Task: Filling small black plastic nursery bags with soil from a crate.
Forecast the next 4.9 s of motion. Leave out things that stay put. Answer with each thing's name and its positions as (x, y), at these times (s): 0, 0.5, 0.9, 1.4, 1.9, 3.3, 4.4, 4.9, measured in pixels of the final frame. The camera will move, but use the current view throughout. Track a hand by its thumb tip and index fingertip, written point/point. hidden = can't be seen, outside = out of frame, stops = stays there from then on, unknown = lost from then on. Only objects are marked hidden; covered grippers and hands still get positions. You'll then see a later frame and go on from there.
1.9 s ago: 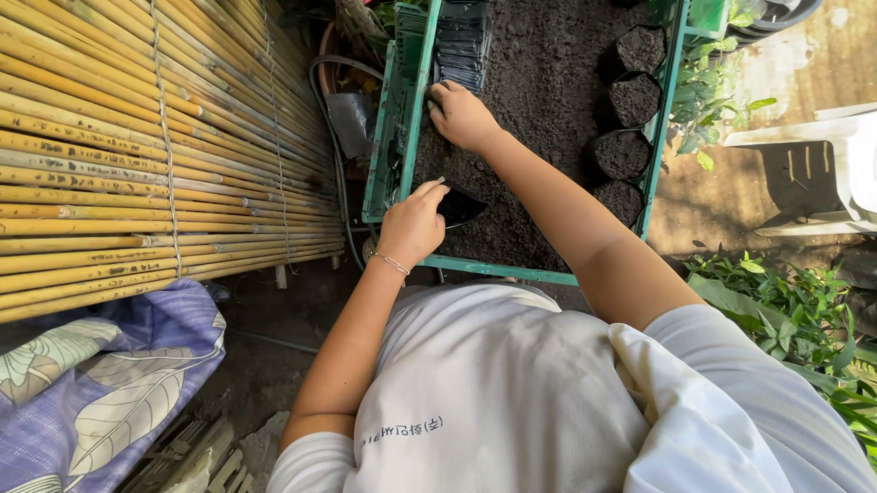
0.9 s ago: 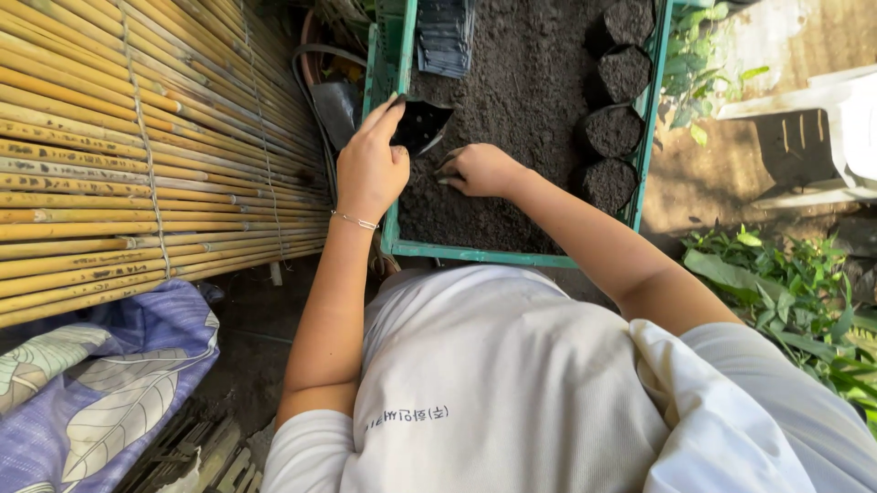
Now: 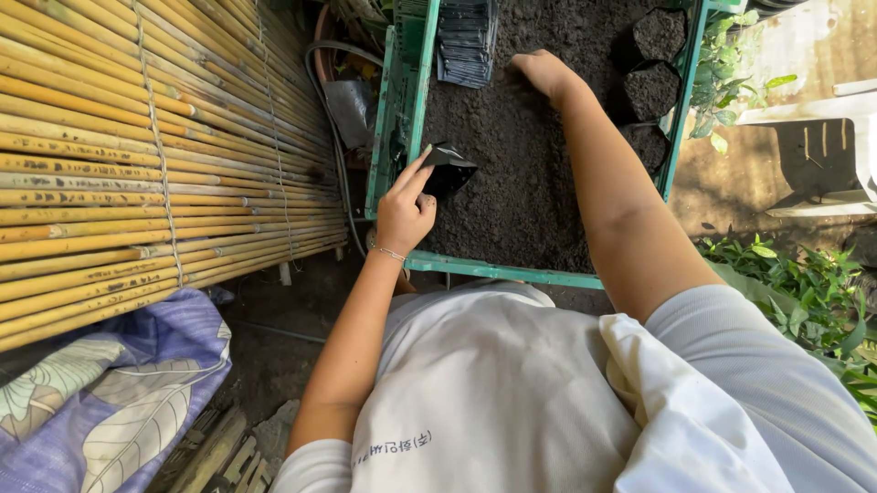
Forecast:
left hand: (423, 193)/(431, 167) (432, 196)/(437, 156) (433, 196)/(437, 156) (435, 192)/(439, 147) (435, 192)/(437, 147) (432, 189)/(437, 148) (431, 186)/(433, 145) (431, 186)/(431, 143)
right hand: (515, 62)/(513, 70) (483, 87)/(494, 84) (487, 96)/(501, 94) (494, 172)/(503, 163) (485, 85)/(490, 78) (507, 199)/(508, 176) (521, 148)/(517, 145) (500, 161)/(503, 156)

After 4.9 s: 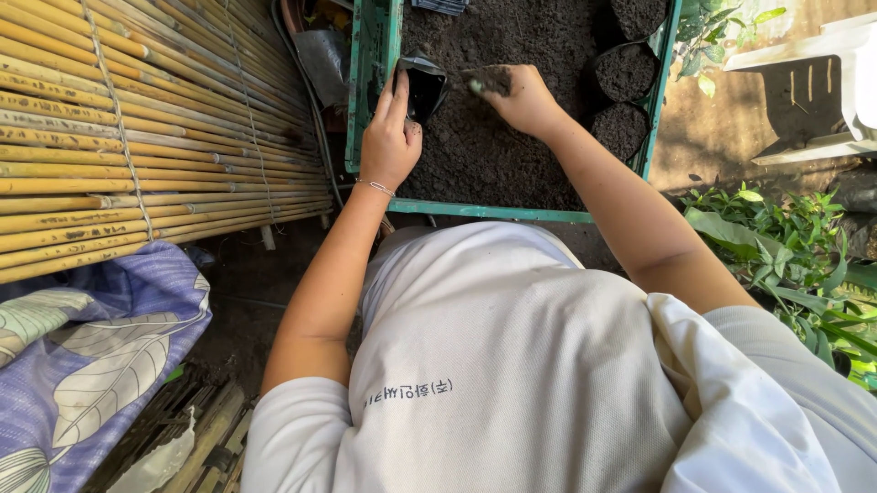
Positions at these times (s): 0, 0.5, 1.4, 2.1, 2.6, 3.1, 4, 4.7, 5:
black plastic nursery bag: (423, 86) (422, 87) (429, 92) (429, 88) (431, 91) (433, 94) (462, 84) (477, 87) (475, 82)
left hand: (406, 120)/(403, 69) (406, 121)/(399, 68) (408, 122)/(410, 75) (418, 113)/(409, 78) (410, 121)/(411, 79) (409, 119)/(418, 92) (440, 109)/(443, 63) (455, 106)/(468, 61) (450, 106)/(463, 59)
right hand: (477, 91)/(481, 87) (439, 131)/(438, 113) (512, 43)/(511, 71) (492, 63)/(476, 42) (443, 102)/(451, 55) (472, 167)/(474, 132) (498, 139)/(499, 102) (514, 58)/(490, 70) (513, 61)/(492, 71)

